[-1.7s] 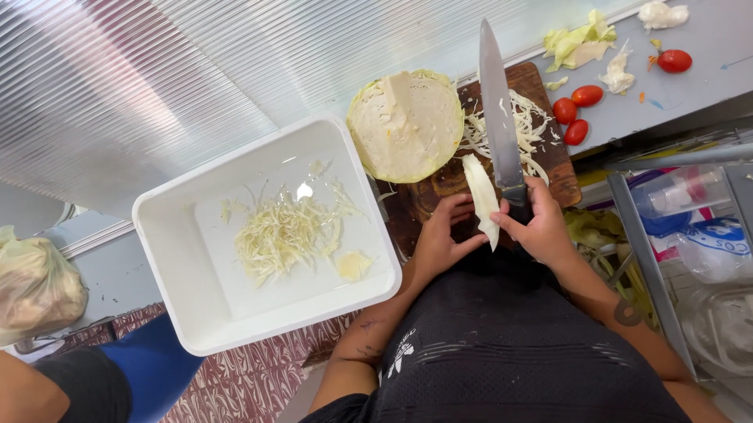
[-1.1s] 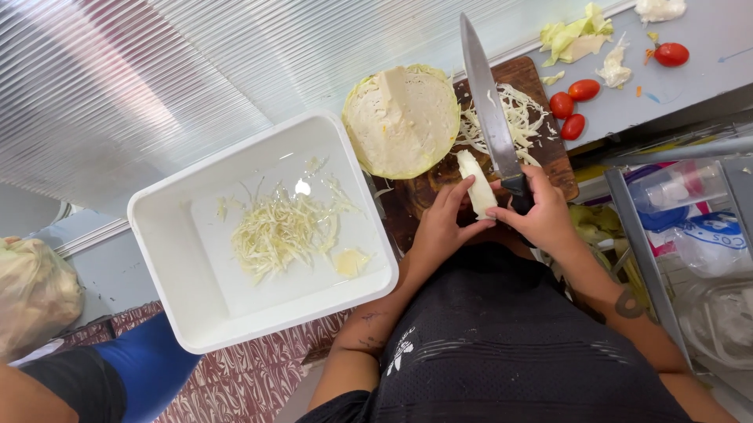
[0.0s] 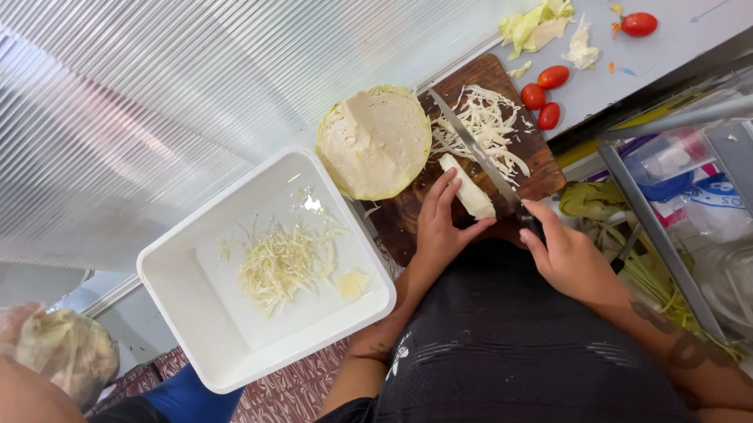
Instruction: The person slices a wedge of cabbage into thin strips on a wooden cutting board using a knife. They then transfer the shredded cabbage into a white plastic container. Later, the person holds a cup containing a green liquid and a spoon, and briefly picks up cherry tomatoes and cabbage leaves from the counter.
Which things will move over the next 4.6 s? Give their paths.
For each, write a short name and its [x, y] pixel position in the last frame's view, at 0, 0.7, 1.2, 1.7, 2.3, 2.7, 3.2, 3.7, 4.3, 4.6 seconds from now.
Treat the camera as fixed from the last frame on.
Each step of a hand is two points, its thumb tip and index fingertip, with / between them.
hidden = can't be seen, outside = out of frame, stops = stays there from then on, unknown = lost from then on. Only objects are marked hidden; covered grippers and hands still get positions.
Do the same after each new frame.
large kitchen knife with black handle: [486, 165] [494, 210] [484, 196] [491, 203] [483, 184] [484, 188] [498, 202] [496, 202] [495, 197] [478, 179]
left hand: [495, 218]/[460, 179] [499, 219]/[467, 179] [493, 220]/[464, 183] [499, 213]/[468, 177] [494, 210]/[469, 178] [495, 210]/[468, 178] [498, 208]/[469, 172] [496, 210]/[467, 174] [497, 205]/[468, 171] [488, 204]/[462, 173]
right hand: [523, 236]/[527, 206] [536, 275]/[519, 232] [514, 253]/[500, 214] [537, 268]/[512, 224] [520, 250]/[495, 204] [524, 256]/[500, 211] [543, 271]/[517, 223] [536, 268]/[517, 222] [540, 269]/[514, 221] [527, 245]/[495, 198]

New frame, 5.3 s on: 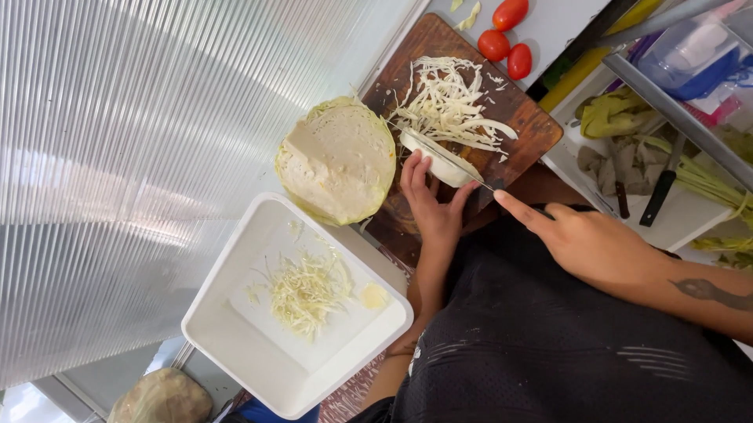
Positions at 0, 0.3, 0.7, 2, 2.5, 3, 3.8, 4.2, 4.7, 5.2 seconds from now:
large kitchen knife with black handle: [473, 177] [451, 162] [457, 160] [487, 168] [481, 178] [486, 174] [473, 168] [460, 175] [473, 174] [471, 172]
left hand: [474, 184]/[430, 160] [470, 183]/[429, 161] [471, 182]/[427, 158] [476, 191]/[412, 155] [434, 167]/[430, 157] [437, 155]/[446, 162] [434, 156]/[423, 162] [428, 161]/[413, 162] [432, 162]/[426, 166] [432, 161]/[427, 164]
right hand: [556, 241]/[501, 197] [520, 219]/[476, 180] [513, 219]/[483, 178] [553, 234]/[518, 184] [563, 230]/[510, 192] [571, 230]/[516, 191] [567, 230]/[502, 187] [515, 219]/[482, 186] [531, 221]/[499, 188] [531, 226]/[495, 184]

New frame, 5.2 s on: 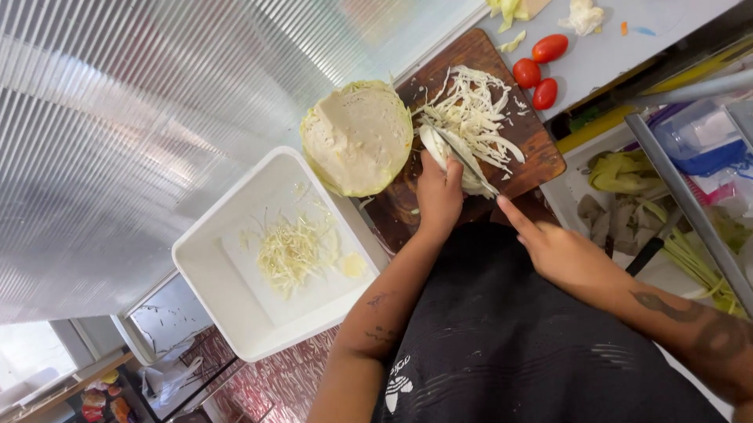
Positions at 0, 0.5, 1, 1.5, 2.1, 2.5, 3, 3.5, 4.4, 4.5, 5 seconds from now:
large kitchen knife with black handle: [482, 182] [464, 162] [469, 159] [503, 130] [517, 130] [527, 134] [506, 177] [495, 186] [512, 195] [504, 197] [504, 200]
cabbage wedge: [453, 161] [453, 159] [450, 169] [437, 188] [424, 184] [410, 192] [401, 191] stops
small cabbage chunk: hidden hidden hidden [448, 173] [439, 166] [439, 169] [458, 163] stops
left hand: [451, 162]/[445, 163] [453, 157]/[444, 156] [441, 171]/[436, 161] [418, 198]/[421, 196] [472, 205]/[451, 184] [443, 205]/[429, 194] [472, 178]/[451, 154] [470, 172]/[457, 152] [471, 173]/[455, 155] stops
right hand: [521, 245]/[500, 199] [501, 212]/[481, 175] [509, 218]/[490, 174] [539, 205]/[533, 153] [549, 219]/[555, 160] [554, 225]/[562, 166] [557, 248]/[538, 202] [571, 254]/[519, 210] [585, 276]/[528, 219] [576, 276]/[524, 223] [577, 278]/[526, 231]

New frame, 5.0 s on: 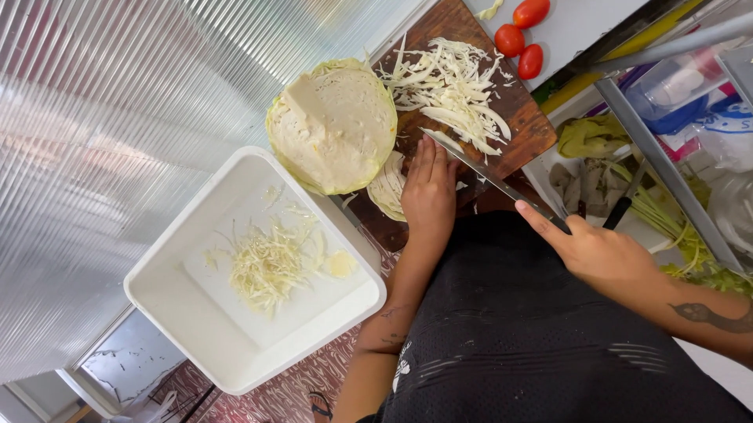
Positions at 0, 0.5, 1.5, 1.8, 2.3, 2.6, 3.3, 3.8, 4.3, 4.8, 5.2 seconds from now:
large kitchen knife with black handle: [494, 182] [464, 156] [461, 159] [507, 187] [495, 171] [483, 180] [484, 181] [501, 175] [477, 180] [463, 167] [478, 175]
right hand: [578, 252]/[521, 211] [536, 216]/[491, 179] [532, 221]/[487, 183] [584, 260]/[529, 204] [560, 239]/[516, 192] [559, 246]/[506, 205] [554, 252]/[504, 203] [550, 244]/[522, 196] [558, 246]/[503, 209] [525, 225]/[488, 194] [539, 245]/[499, 195]

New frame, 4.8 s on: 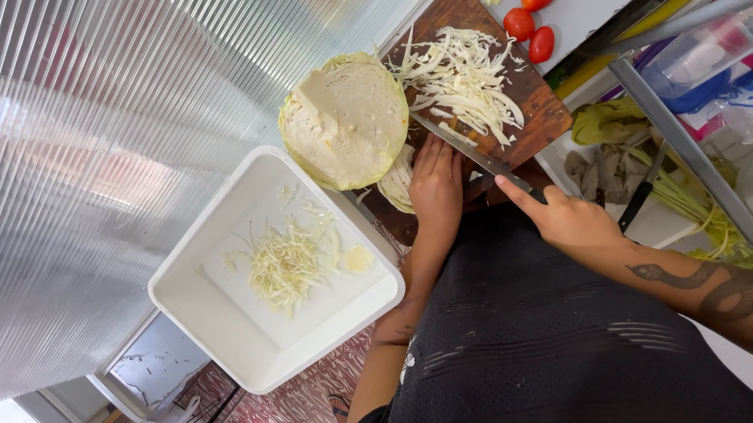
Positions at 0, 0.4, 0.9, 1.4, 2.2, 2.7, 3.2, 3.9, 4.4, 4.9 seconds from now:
large kitchen knife with black handle: [476, 159] [492, 165] [494, 148] [487, 166] [485, 166] [463, 143] [524, 180] [481, 162] [482, 162] [520, 172]
right hand: [542, 214]/[503, 184] [559, 232]/[515, 184] [541, 209]/[515, 167] [559, 230]/[509, 188] [561, 228]/[509, 189] [521, 194]/[486, 160] [576, 239]/[551, 196] [559, 220]/[506, 187] [554, 223]/[504, 185] [572, 233]/[549, 184]

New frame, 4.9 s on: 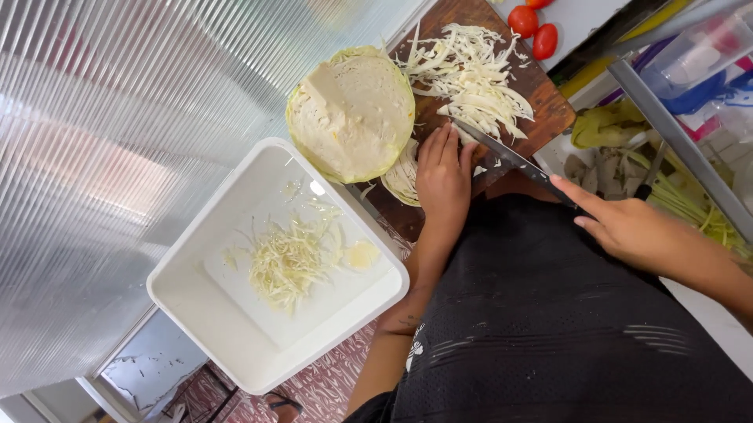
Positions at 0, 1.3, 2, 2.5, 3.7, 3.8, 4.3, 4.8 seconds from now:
large kitchen knife with black handle: [525, 166] [494, 161] [498, 166] [504, 167] [517, 102] [523, 106] [591, 160] [637, 100]
left hand: [474, 143]/[454, 129] [467, 145]/[456, 137] [466, 144]/[455, 131] [466, 145]/[458, 140] [461, 128]/[462, 121] [471, 125]/[469, 110] [487, 113]/[492, 96] [493, 116]/[508, 97]
right hand: [578, 225]/[554, 178] [559, 224]/[517, 182] [569, 234]/[523, 187] [583, 232]/[529, 189] [561, 188]/[551, 136] [572, 192]/[562, 139] [642, 206]/[613, 168] [698, 171]/[682, 132]

